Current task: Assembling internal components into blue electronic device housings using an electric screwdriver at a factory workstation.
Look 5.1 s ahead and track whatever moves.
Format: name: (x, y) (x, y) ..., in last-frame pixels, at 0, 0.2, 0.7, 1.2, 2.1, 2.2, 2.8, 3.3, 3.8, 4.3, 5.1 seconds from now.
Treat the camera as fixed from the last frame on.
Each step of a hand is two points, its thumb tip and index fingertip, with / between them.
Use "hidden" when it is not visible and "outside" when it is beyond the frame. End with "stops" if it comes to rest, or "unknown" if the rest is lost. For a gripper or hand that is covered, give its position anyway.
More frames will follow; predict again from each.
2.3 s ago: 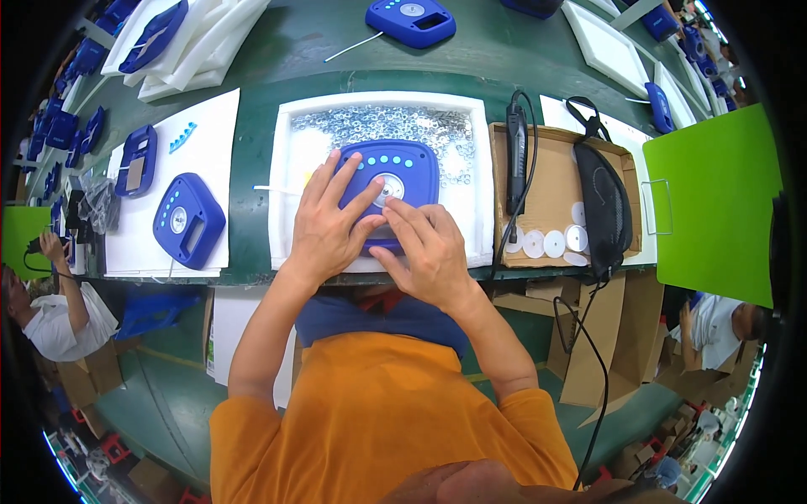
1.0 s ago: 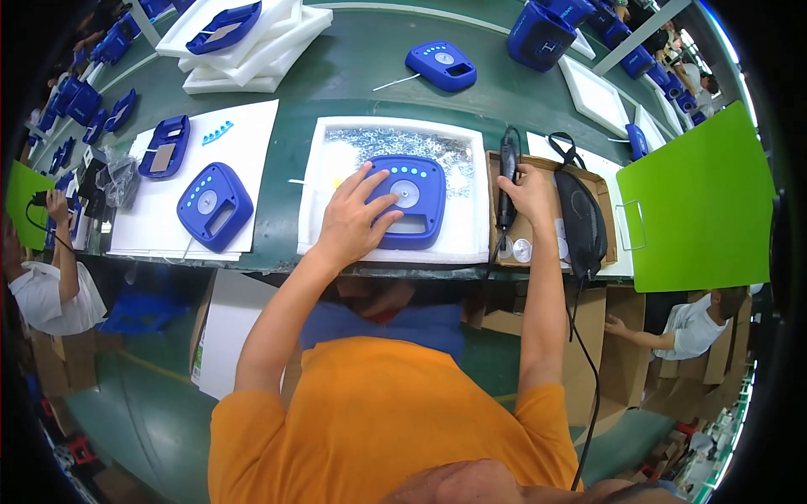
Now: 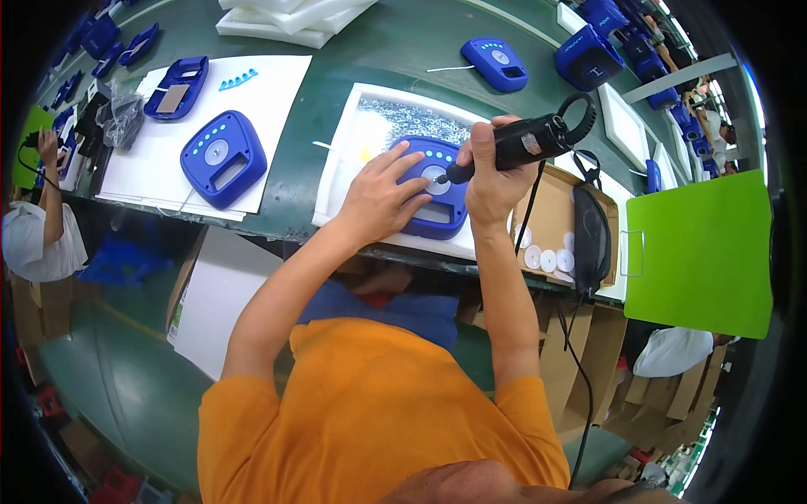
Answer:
black electric screwdriver: (511, 145) (497, 141) (491, 134) (486, 131) (553, 177) (540, 177) (537, 184) stops
blue device housing: (431, 185) (425, 184) (427, 184) (429, 184) (458, 187) (459, 188) (464, 188) (510, 56) (519, 74) stops
blue device housing: outside outside outside outside outside outside outside outside outside (457, 9) (420, 201)
left hand: (425, 198)/(426, 183) (425, 198)/(427, 183) (423, 197)/(424, 184) (422, 197)/(423, 183) (418, 195)/(420, 182) (413, 195)/(415, 182) (403, 229)/(398, 215) (433, 66)/(433, 48) outside (386, 27)/(369, 11) (375, 122)/(394, 147)
right hand: (471, 128)/(493, 120) (460, 126)/(480, 121) (445, 118)/(461, 122) (439, 121)/(457, 125) (541, 163)/(549, 165) (526, 165)/(541, 166) (479, 167)/(486, 165) (474, 175)/(479, 175) (469, 176)/(472, 176) (470, 176)/(474, 175) (453, 209)/(457, 190)

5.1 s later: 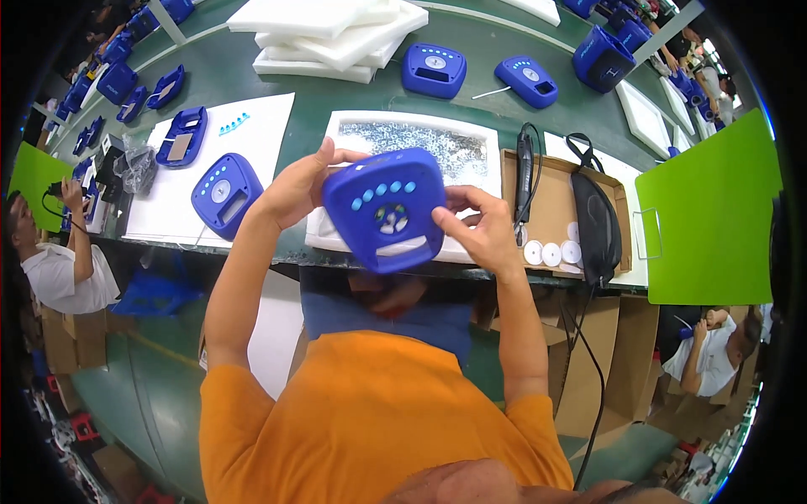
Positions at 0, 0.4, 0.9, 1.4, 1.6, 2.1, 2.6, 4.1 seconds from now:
blue device housing: (387, 210) (415, 195) stops
white plastic disc: hidden hidden hidden hidden hidden (541, 252) (530, 208) (415, 189)
left hand: (345, 145)/(372, 165) (349, 184)/(347, 188) (360, 145)/(362, 141) (361, 141)/(363, 139) (357, 138)/(360, 137) (350, 139)/(361, 133) (347, 149)/(350, 145) (372, 163)/(370, 160)
right hand: (435, 214)/(439, 196) (452, 195)/(455, 199) (481, 181)/(483, 188) (553, 218)/(556, 209) (536, 252)/(545, 233) (535, 253)/(541, 246) (532, 205)/(537, 202) (467, 161)/(469, 158)

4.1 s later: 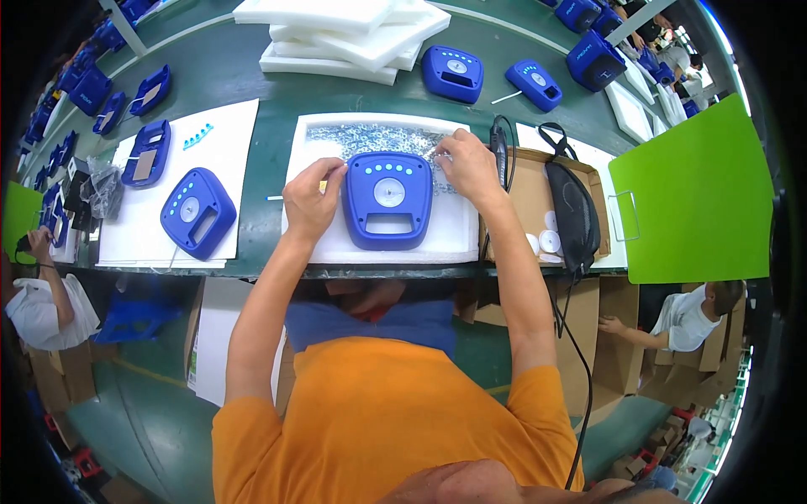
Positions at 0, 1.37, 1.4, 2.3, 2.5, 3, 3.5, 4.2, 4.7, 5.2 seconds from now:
black electric screwdriver: (499, 164) (499, 164) (499, 164) (499, 164) (499, 164) (499, 164) (499, 164) (532, 170) (517, 173) (432, 138)
left hand: (343, 167)/(341, 164) (380, 191)/(385, 187) (379, 192)/(385, 188) (371, 209)/(378, 191) (372, 209)/(379, 192) (368, 211)/(378, 194) (372, 210)/(376, 201) (385, 206)/(387, 198) stops
right hand: (439, 157)/(441, 154) (411, 195)/(413, 191) (412, 197)/(414, 192) (381, 236)/(388, 210) (376, 239)/(387, 211) (380, 237)/(389, 212) (402, 221)/(409, 197) (529, 153)/(544, 151) (513, 151)/(509, 140) (393, 137)/(414, 125)

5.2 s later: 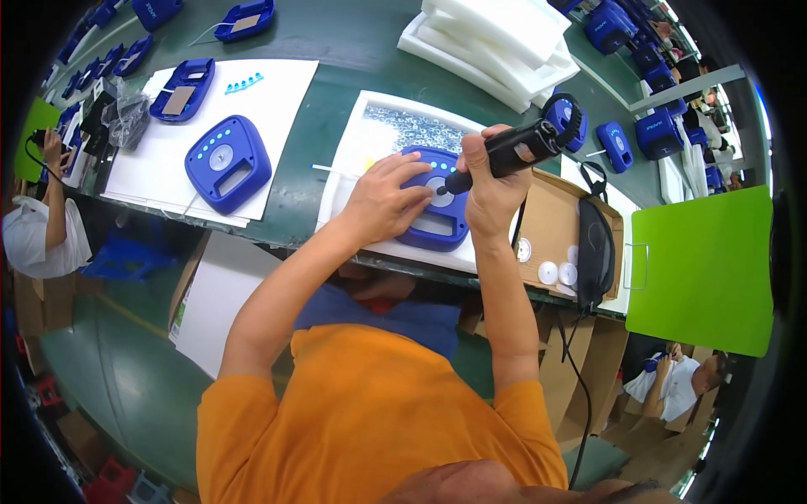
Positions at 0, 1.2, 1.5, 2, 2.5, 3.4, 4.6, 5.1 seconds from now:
black electric screwdriver: (507, 154) (551, 154) (565, 184) (543, 191) (559, 201) stops
blue device housing: (431, 198) (445, 199) (447, 198) (451, 200) (464, 202) (475, 52) stops
blue device housing: (245, 20) (245, 20) (245, 20) (245, 20) (245, 20) (277, 18) (392, 217) (414, 190)
white plastic disc: (439, 192) (448, 193) (451, 193) (455, 194) (470, 197) (480, 46) stops
left hand: (426, 200)/(430, 193) (420, 199)/(423, 193) (420, 199)/(423, 193) (417, 198)/(421, 192) (402, 239)/(403, 225) (323, 39)/(317, 11) (346, 190)/(341, 186) (330, 126)/(357, 149)
right hand: (467, 141)/(487, 134) (517, 145)/(524, 124) (554, 170)/(564, 164) (531, 182)/(547, 180) (476, 176)/(481, 175) (474, 185)/(480, 187) (411, 232)/(437, 185) (454, 207)/(465, 186)

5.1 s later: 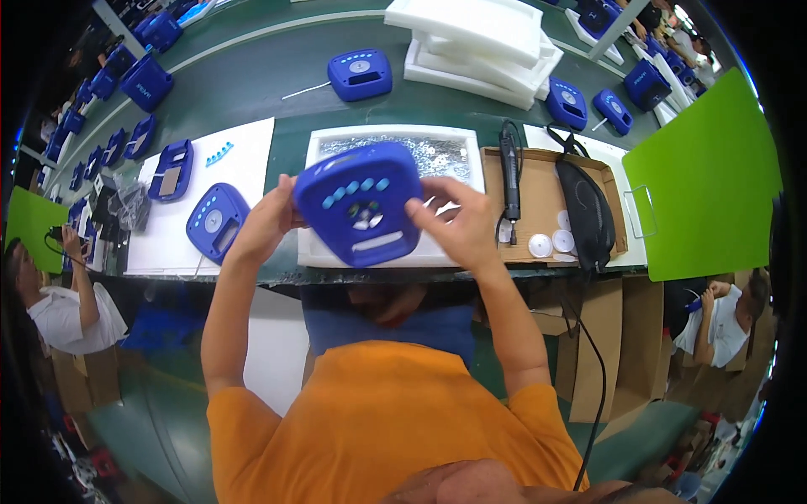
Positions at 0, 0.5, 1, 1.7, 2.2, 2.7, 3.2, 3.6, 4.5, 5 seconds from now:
blue device housing: (361, 204) (388, 207) stops
white plastic disc: (540, 246) (540, 246) (540, 246) (541, 246) (458, 209) (388, 201) stops
left hand: (285, 173)/(318, 185) (316, 189)/(313, 184) (354, 166)/(355, 162) (341, 161)/(340, 158) (364, 192)/(366, 187) stops
right hand: (408, 208)/(417, 186) (423, 200)/(435, 209) (523, 194)/(517, 196) (534, 246)/(545, 238) (459, 215)/(466, 209) (390, 220)/(392, 210) (468, 160)/(467, 155) (462, 161)/(462, 158) (447, 166)/(449, 164) (398, 202)/(398, 198)

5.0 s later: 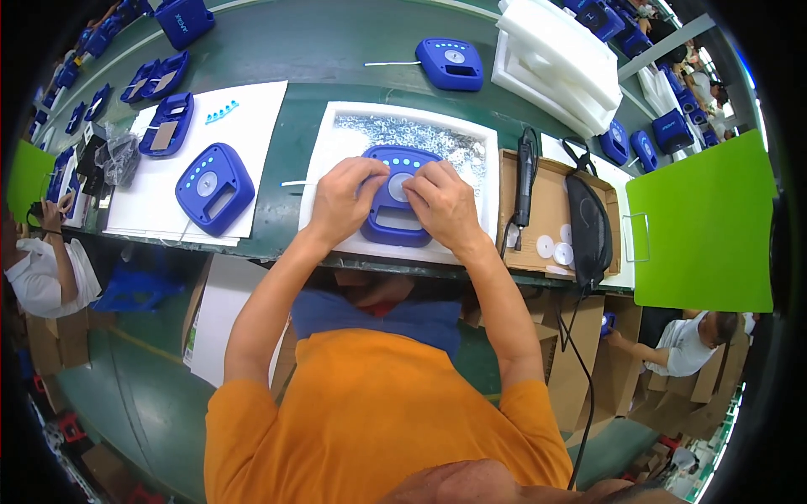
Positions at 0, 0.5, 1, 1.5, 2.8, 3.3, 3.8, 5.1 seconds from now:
black electric screwdriver: (526, 181) (526, 181) (526, 181) (526, 181) (526, 181) (522, 174) (573, 174) (428, 133)
left hand: (379, 178)/(384, 170) (393, 189)/(402, 183) (386, 196)/(389, 183) (390, 211)/(390, 192) (387, 207)/(391, 195) (389, 202)/(391, 194) (391, 199)/(393, 191) unknown
right hand: (410, 190)/(411, 187) (434, 203)/(435, 198) (412, 225)/(414, 209) (392, 229)/(404, 204) (400, 226)/(407, 206) (512, 187)/(537, 175) (571, 161)/(570, 152) (392, 138)/(408, 135)

